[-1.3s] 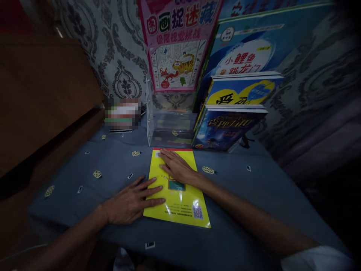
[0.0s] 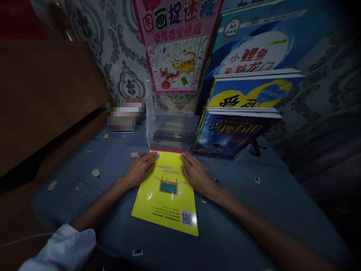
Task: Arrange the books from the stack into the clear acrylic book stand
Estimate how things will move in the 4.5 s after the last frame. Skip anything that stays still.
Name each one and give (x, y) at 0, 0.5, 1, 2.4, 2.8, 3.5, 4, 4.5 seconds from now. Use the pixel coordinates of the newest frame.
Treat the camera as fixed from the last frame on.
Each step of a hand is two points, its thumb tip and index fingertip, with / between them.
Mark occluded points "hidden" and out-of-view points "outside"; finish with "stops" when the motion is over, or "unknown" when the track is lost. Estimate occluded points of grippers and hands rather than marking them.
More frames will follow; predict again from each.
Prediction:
left hand: (154, 164)/(160, 157) (153, 162)/(159, 156) (150, 160)/(157, 155) (180, 162)/(189, 156) (180, 161)/(188, 156) (180, 161)/(187, 157) (171, 160)/(178, 155) (148, 157)/(153, 152)
right hand: (182, 166)/(177, 156) (185, 167)/(181, 161) (182, 172)/(177, 165) stops

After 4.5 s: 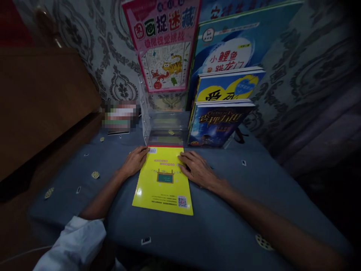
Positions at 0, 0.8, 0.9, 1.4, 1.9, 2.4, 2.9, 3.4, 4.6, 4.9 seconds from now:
left hand: (146, 155)/(151, 150) (145, 155)/(150, 149) (145, 155)/(150, 149) (145, 155)/(149, 149) (145, 155)/(150, 150) (145, 155)/(150, 150) (145, 155)/(150, 150) (144, 156)/(150, 152) (176, 154)/(186, 149) (177, 163)/(189, 158)
right hand: (180, 164)/(176, 160) (182, 168)/(178, 161) (183, 175)/(179, 167) (189, 210)/(180, 198) (188, 212)/(180, 197) (186, 219)/(180, 197) (187, 213)/(180, 197) (187, 214)/(180, 197) (191, 216)/(180, 195) (189, 216)/(181, 196)

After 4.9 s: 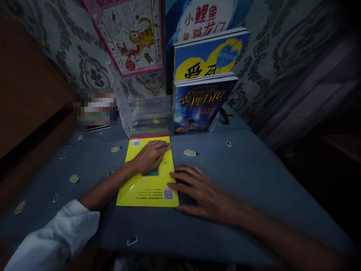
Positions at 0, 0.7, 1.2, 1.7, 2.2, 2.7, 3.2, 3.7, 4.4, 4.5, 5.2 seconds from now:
yellow book with red edge: (149, 169) (151, 178) (154, 184) (156, 183) (156, 184) (155, 182) (153, 181) (153, 183) (155, 185) (155, 181) (159, 178)
left hand: (163, 153)/(174, 147) (155, 162)/(158, 151) (140, 156)/(144, 151) (136, 155)/(138, 156) (135, 155)/(138, 154) (147, 159)/(148, 147) (170, 169)/(176, 155) (173, 196)/(184, 179) (167, 203)/(176, 184) (153, 176)/(159, 162) (138, 155)/(141, 148)
right hand: (176, 207)/(167, 188) (177, 209)/(170, 196) (160, 175)/(153, 169) (139, 164)/(136, 151) (164, 160)/(160, 147) (171, 150)/(163, 142) (170, 150)/(162, 141) (168, 152)/(161, 145) (167, 159)/(162, 148) stops

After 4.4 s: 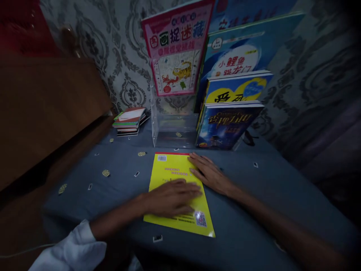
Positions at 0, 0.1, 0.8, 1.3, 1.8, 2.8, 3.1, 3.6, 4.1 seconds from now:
left hand: (192, 209)/(201, 193) (177, 182)/(183, 170) (162, 161)/(164, 155) (157, 161)/(161, 156) stops

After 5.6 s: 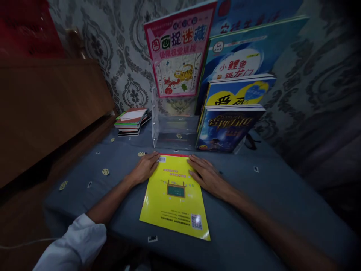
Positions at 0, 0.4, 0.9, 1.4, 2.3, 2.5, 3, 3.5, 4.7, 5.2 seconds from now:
yellow book with red edge: (175, 191) (175, 192) (174, 192) (174, 191) (174, 191) (174, 189) (173, 187) (173, 185) (174, 183) (174, 186)
left hand: (158, 162)/(162, 156) (158, 163)/(163, 156) (158, 163)/(162, 157) (165, 166)/(169, 158) (192, 170)/(198, 160) (191, 170)/(197, 160) (189, 168)/(195, 161) (171, 166)/(176, 160) (158, 163)/(162, 156) (158, 164)/(163, 157)
right hand: (190, 172)/(184, 161) (193, 169)/(186, 164) (195, 168)/(188, 165) (195, 169)/(188, 166) (195, 168)/(191, 169) (196, 169)/(191, 170) (197, 182)/(190, 177) stops

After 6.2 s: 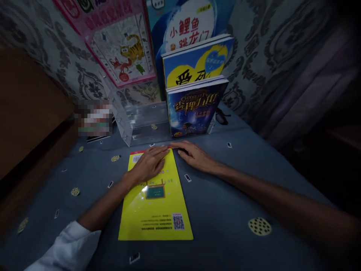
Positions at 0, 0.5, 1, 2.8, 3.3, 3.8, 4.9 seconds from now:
yellow book with red edge: (155, 191) (154, 191) (154, 191) (147, 197) (157, 188) (153, 189) (158, 220)
left hand: (163, 160)/(171, 151) (166, 163)/(178, 156) (179, 240)/(190, 212) unknown
right hand: (178, 151)/(167, 144) (177, 153)/(166, 147) (170, 158)/(165, 152) (122, 194)/(116, 193) (162, 164)/(156, 152) (176, 223)/(159, 199) outside/(178, 264)

